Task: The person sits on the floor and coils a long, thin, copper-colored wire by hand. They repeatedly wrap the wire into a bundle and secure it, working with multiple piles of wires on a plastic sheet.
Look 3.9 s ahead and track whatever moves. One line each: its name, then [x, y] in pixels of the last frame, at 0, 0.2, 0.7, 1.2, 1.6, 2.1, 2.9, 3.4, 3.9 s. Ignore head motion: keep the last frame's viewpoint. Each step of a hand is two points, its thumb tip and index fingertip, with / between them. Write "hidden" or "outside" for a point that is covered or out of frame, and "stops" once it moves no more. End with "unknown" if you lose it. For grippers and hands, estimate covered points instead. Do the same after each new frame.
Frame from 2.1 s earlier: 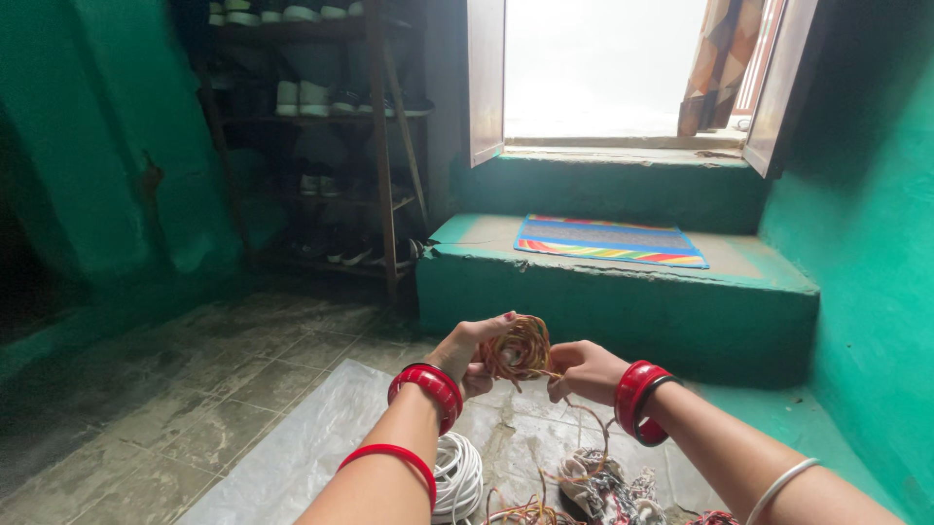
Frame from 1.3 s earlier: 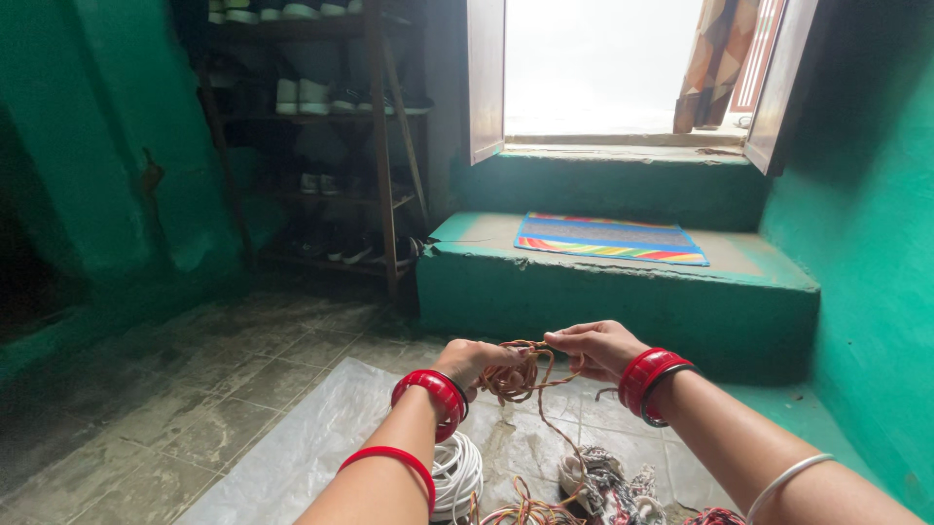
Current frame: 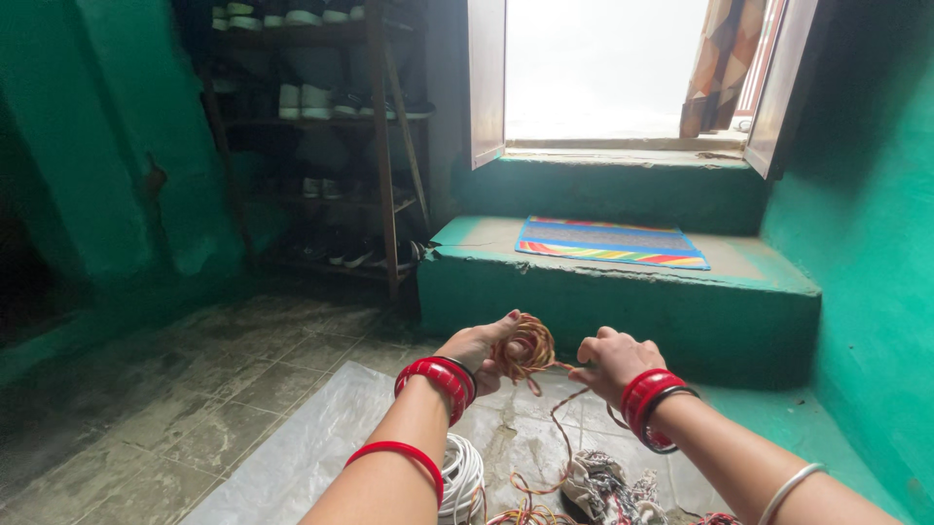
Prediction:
copper-colored twisted wire coil: [525, 347] [526, 350] [525, 345] [534, 340] [535, 355] [541, 354] [549, 345] [556, 357] [550, 314]
left hand: [513, 307]/[526, 328] [513, 312]/[524, 335] [520, 314]/[520, 337] [551, 364]/[538, 340] [529, 362]/[533, 354] [527, 364]/[540, 306] [537, 345]/[525, 337] [540, 357]/[546, 344] [538, 316]/[540, 325]
right hand: [572, 375]/[586, 362] [573, 380]/[578, 353] [533, 335]/[518, 350] [543, 349]/[533, 343] [540, 363]/[527, 346] [538, 365]/[523, 352] [551, 332]/[548, 324] [557, 342]/[534, 336] [556, 295]/[551, 289]

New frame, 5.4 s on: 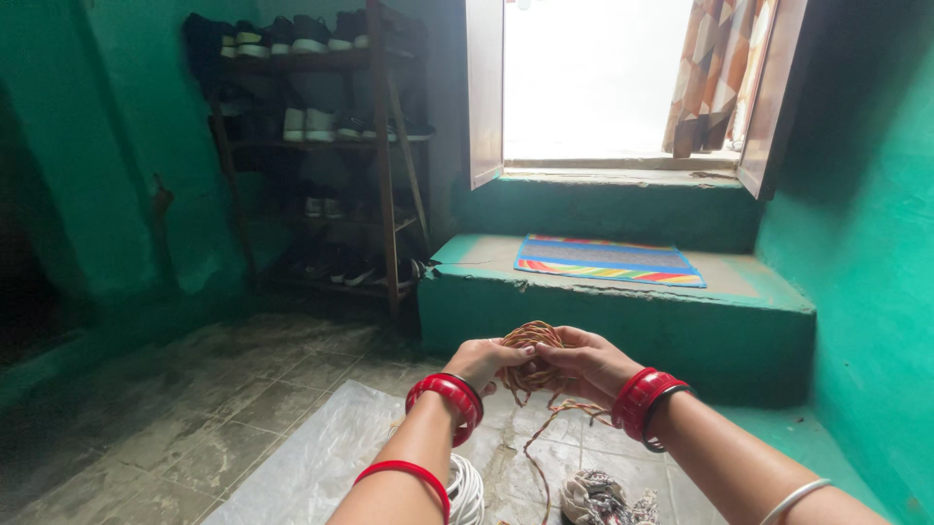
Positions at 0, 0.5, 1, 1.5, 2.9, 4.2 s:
copper-colored twisted wire coil: [531, 357] [533, 361] [517, 363] [532, 335] [536, 372] [500, 312]
left hand: [528, 350]/[526, 355] [535, 337]/[532, 362] [519, 329]/[530, 330] [515, 304]/[525, 304] [536, 352]/[546, 364] [524, 328]/[500, 316]
right hand: [546, 345]/[532, 336] [551, 334]/[532, 334] [538, 333]/[520, 345] [556, 329]/[519, 352] [586, 338]/[576, 352] [531, 402]/[511, 396]

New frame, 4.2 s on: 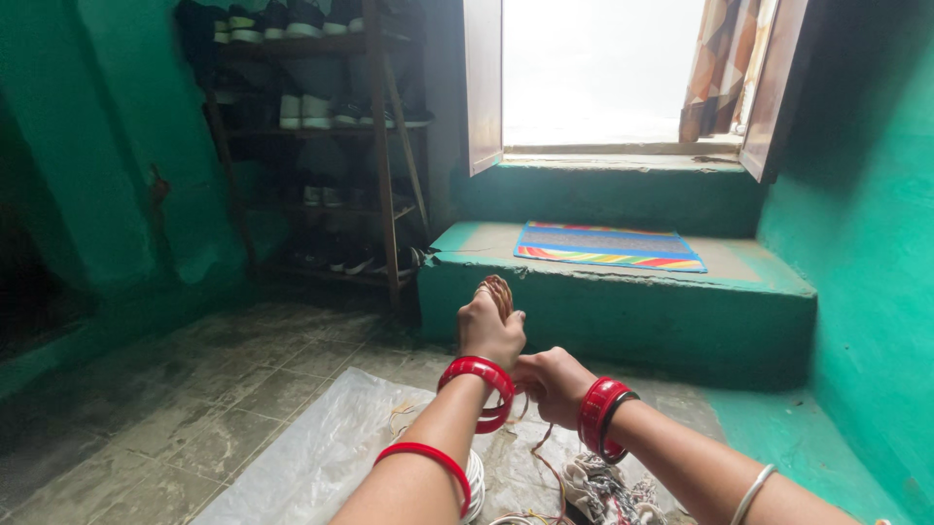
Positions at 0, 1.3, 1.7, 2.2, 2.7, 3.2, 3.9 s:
copper-colored twisted wire coil: [498, 298] [518, 431] [518, 354] [517, 307] [469, 293] [504, 374] [522, 406]
left hand: [521, 313]/[498, 302] [531, 425]/[522, 429] [521, 349]/[530, 355] [514, 290]/[526, 297] [490, 313]/[459, 289] [513, 373]/[505, 389] [536, 382]/[538, 395]
right hand: [529, 387]/[509, 381] [586, 339]/[579, 345] [590, 392]/[571, 387] [507, 365]/[501, 352] [494, 406]/[478, 401] [550, 378]/[525, 377] [557, 358]/[553, 357]

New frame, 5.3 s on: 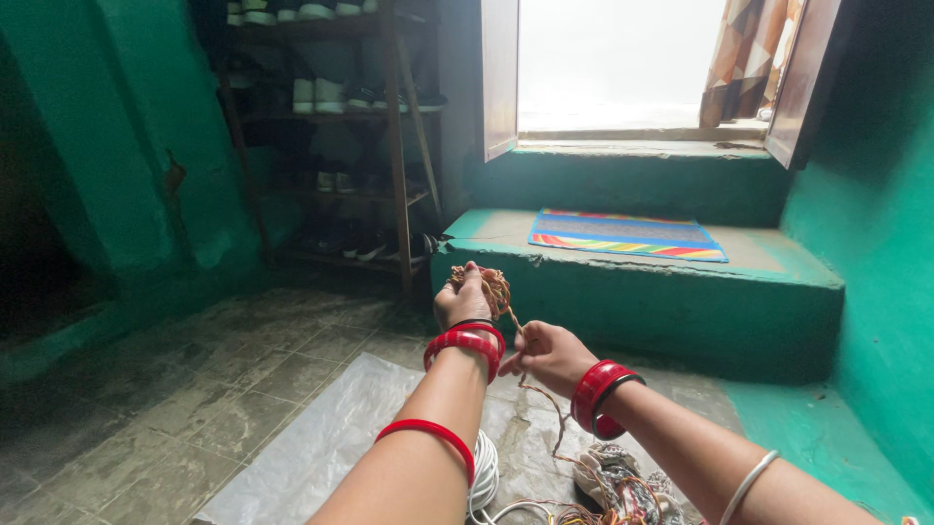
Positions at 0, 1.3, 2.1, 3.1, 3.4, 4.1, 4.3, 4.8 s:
copper-colored twisted wire coil: [486, 290] [505, 318] [533, 378] [521, 401] [533, 380] [534, 263] [495, 260] [448, 258]
left hand: [470, 262]/[481, 269] [518, 337]/[506, 324] [535, 329]/[542, 353] [529, 369]/[537, 382] [534, 346]/[544, 353] [506, 246]/[526, 239] [482, 240]/[487, 235] [472, 260]/[454, 251]
right hand: [514, 361]/[515, 345] [524, 368]/[505, 365] [531, 346]/[547, 332] [552, 377]/[566, 368] [557, 355]/[564, 352] [530, 347]/[528, 343] [520, 367]/[522, 359] [510, 368]/[489, 349]

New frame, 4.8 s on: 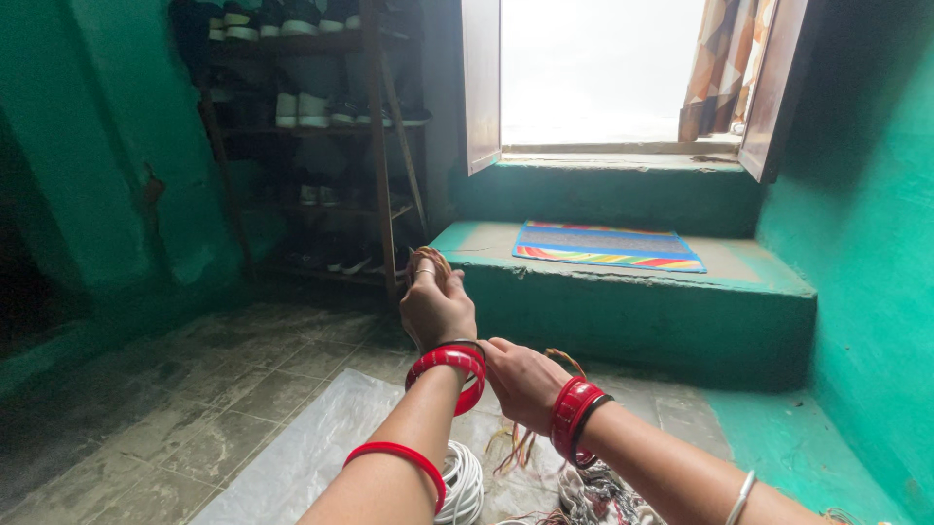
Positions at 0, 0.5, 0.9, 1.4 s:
copper-colored twisted wire coil: [432, 267] [497, 363] [533, 384] [531, 335]
left hand: [457, 269]/[438, 260] [495, 378]/[498, 376] [533, 346]/[537, 366] [511, 298]/[525, 307]
right hand: [496, 378]/[475, 359] [516, 382]/[527, 382] [566, 361]/[555, 351] [547, 342]/[550, 328]

